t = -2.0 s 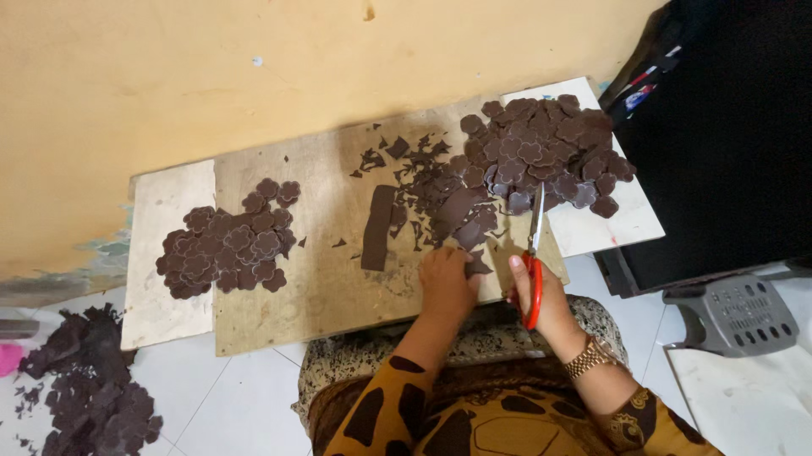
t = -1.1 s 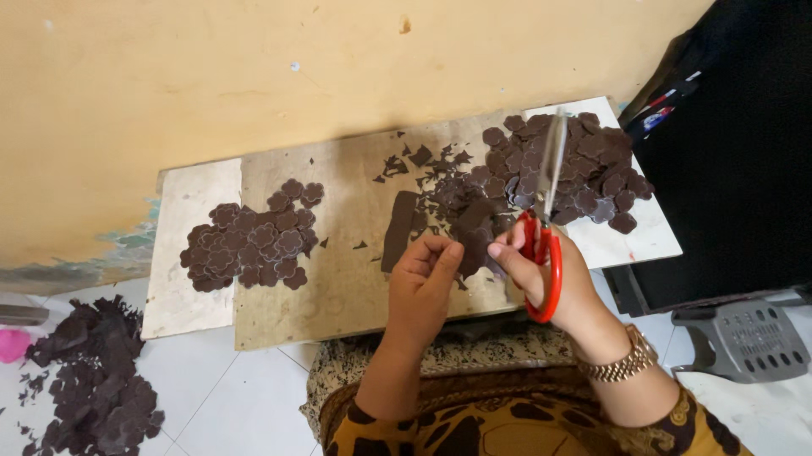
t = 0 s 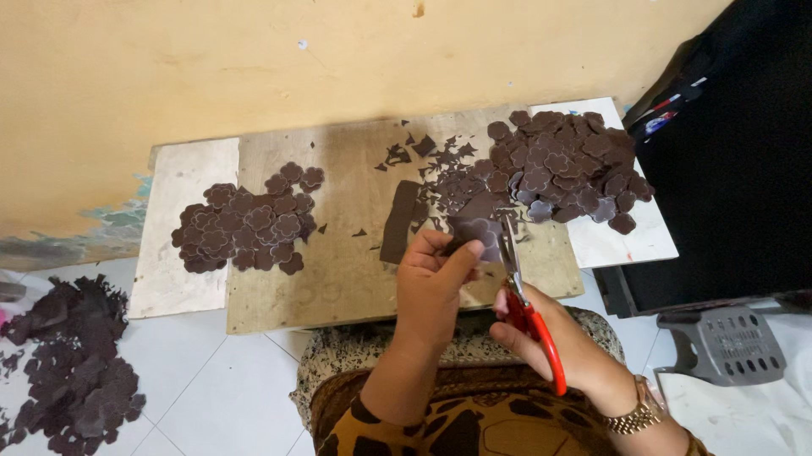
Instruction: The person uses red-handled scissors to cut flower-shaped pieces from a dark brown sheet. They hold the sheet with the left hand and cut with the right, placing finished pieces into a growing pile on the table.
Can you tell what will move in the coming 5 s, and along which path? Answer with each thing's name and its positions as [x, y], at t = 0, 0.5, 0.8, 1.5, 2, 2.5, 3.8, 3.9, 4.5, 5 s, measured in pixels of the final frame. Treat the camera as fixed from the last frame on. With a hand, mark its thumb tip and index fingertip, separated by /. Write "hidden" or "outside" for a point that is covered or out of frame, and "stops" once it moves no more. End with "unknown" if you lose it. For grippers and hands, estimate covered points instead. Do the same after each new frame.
dark brown sheet piece with flower outline: [478, 241] [495, 249] [495, 250] [490, 250] [485, 250] [488, 251] [468, 250] [467, 250] [475, 249] [499, 263]
left hand: [473, 246]/[462, 246] [491, 258]/[477, 260] [492, 258]/[480, 262] [486, 257]/[475, 260] [484, 256]/[471, 254] [488, 255]/[472, 257] [475, 256]/[463, 253] [475, 253]/[464, 248] [479, 256]/[471, 245] [498, 268]/[483, 264]
right hand: [491, 332]/[504, 318] [502, 330]/[512, 317] [514, 322]/[511, 318] [526, 313]/[515, 322] [523, 310]/[517, 328] [529, 318]/[513, 326] [520, 323]/[526, 334] [517, 322]/[524, 332] [515, 327]/[520, 326] [544, 319]/[496, 307]

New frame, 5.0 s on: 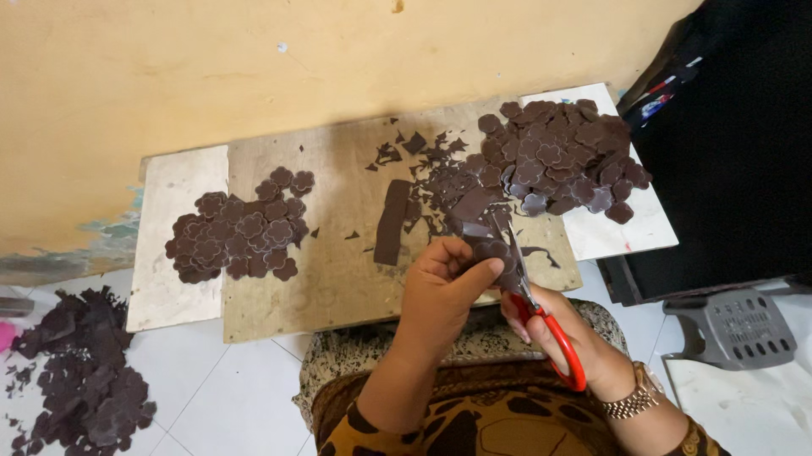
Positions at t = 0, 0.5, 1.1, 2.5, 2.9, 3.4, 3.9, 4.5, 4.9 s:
dark brown sheet piece with flower outline: [492, 260] [487, 251] [465, 241] [478, 251] [477, 248] [475, 248] [483, 259] [482, 257] [491, 263]
left hand: [491, 265]/[476, 261] [486, 258]/[469, 258] [467, 245]/[470, 242] [490, 260]/[485, 238] [489, 260]/[482, 239] [487, 259]/[479, 237] [495, 267]/[493, 262] [490, 262]/[489, 262] [494, 270]/[494, 260]
right hand: [538, 316]/[492, 304] [521, 304]/[516, 321] [516, 312]/[500, 307] [529, 330]/[503, 321] [529, 329]/[512, 324] [523, 320]/[514, 326] [538, 328]/[499, 321] [532, 325]/[503, 323] [536, 324]/[508, 326]

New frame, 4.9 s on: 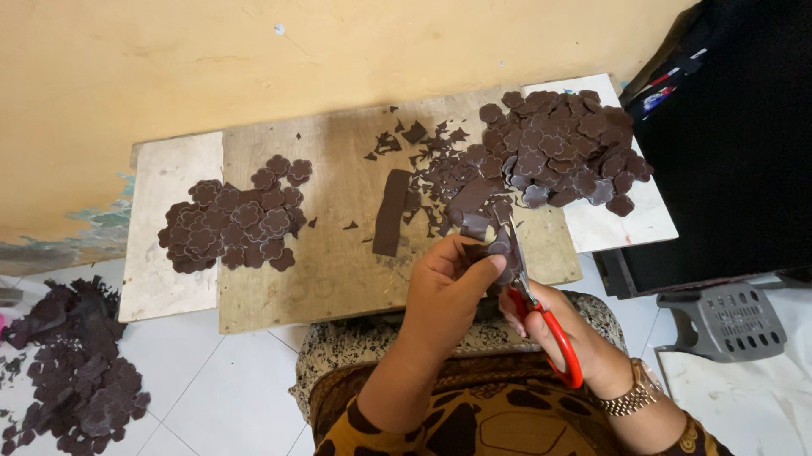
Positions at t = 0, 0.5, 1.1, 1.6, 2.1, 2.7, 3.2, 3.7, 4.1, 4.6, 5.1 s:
red-handled scissors: [525, 290] [524, 292] [522, 290] [517, 294] [518, 294] [530, 271] [520, 292] stops
dark brown sheet piece with flower outline: [492, 255] [484, 257] [477, 250] [466, 248] [462, 247] [457, 238] [456, 244] [470, 237] [474, 239] [477, 238] [481, 238]
left hand: [495, 261]/[496, 251] [490, 255]/[495, 253] [484, 249]/[489, 247] [482, 252]/[481, 260] [476, 255]/[477, 261] [470, 248]/[471, 237] [469, 257]/[472, 258] [480, 253]/[480, 254] [484, 256]/[487, 257] [487, 255]/[491, 255] [488, 260]/[490, 262]
right hand: [537, 316]/[508, 318] [525, 313]/[513, 316] [519, 304]/[520, 319] [516, 310]/[523, 322] [511, 312]/[522, 325] [525, 291]/[523, 309] [515, 322]/[514, 322] [523, 313]/[517, 327] [523, 316]/[508, 325] [522, 316]/[508, 319] [526, 325]/[487, 291]

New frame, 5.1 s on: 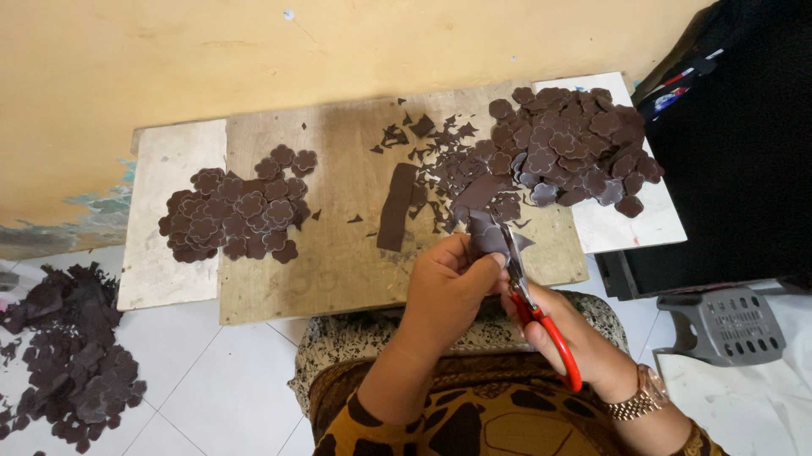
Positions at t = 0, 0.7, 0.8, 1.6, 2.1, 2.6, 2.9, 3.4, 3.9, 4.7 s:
dark brown sheet piece with flower outline: [488, 236] [488, 236] [488, 237] [486, 245] [491, 253] [493, 254] [493, 253] [496, 248] stops
right hand: [533, 325]/[492, 289] [540, 327]/[500, 302] [539, 327]/[508, 313] [540, 322]/[495, 295] [547, 323]/[498, 305] [552, 329]/[511, 319] [541, 328]/[491, 288] [532, 308]/[511, 311] [538, 315]/[508, 306] [545, 324]/[503, 299]

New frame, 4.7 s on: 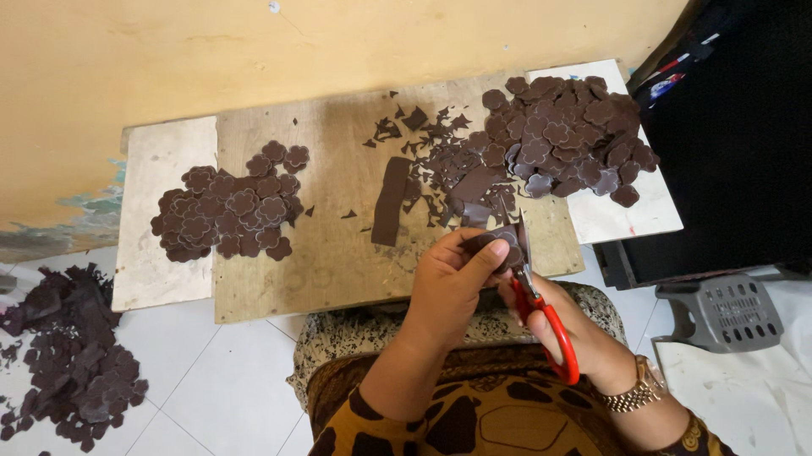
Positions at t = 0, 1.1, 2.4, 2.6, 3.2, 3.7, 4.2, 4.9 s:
right hand: [540, 316]/[499, 291] [544, 319]/[502, 297] [548, 316]/[495, 289] [537, 314]/[495, 285] [535, 310]/[497, 286] [526, 298]/[519, 309] [531, 304]/[500, 290] [527, 301]/[527, 313]

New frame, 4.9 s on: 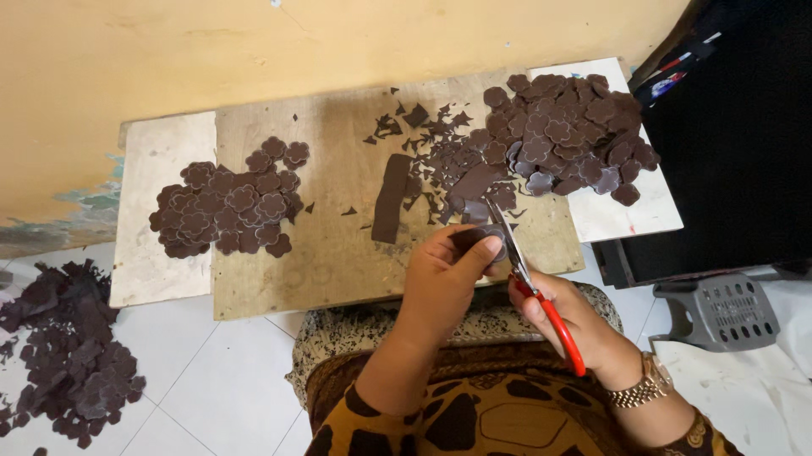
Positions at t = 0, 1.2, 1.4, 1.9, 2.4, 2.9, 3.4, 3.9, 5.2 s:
dark brown sheet piece with flower outline: [480, 239] [466, 226] [471, 231] [472, 228] [472, 230] [478, 235] [479, 233] [490, 232] [476, 230]
left hand: [493, 245]/[495, 239] [476, 237]/[480, 234] [482, 245]/[485, 246] [483, 240]/[488, 237] [479, 241]/[480, 238] [487, 247]/[485, 249] [486, 243]/[487, 243] [498, 246]/[499, 242] [486, 242]/[486, 236]
right hand: [527, 299]/[527, 312] [518, 298]/[525, 317] [523, 307]/[527, 318] [520, 300]/[527, 316] [516, 303]/[524, 320] [526, 306]/[524, 318] [523, 303]/[521, 318] [534, 301]/[492, 286] [519, 310]/[505, 305]

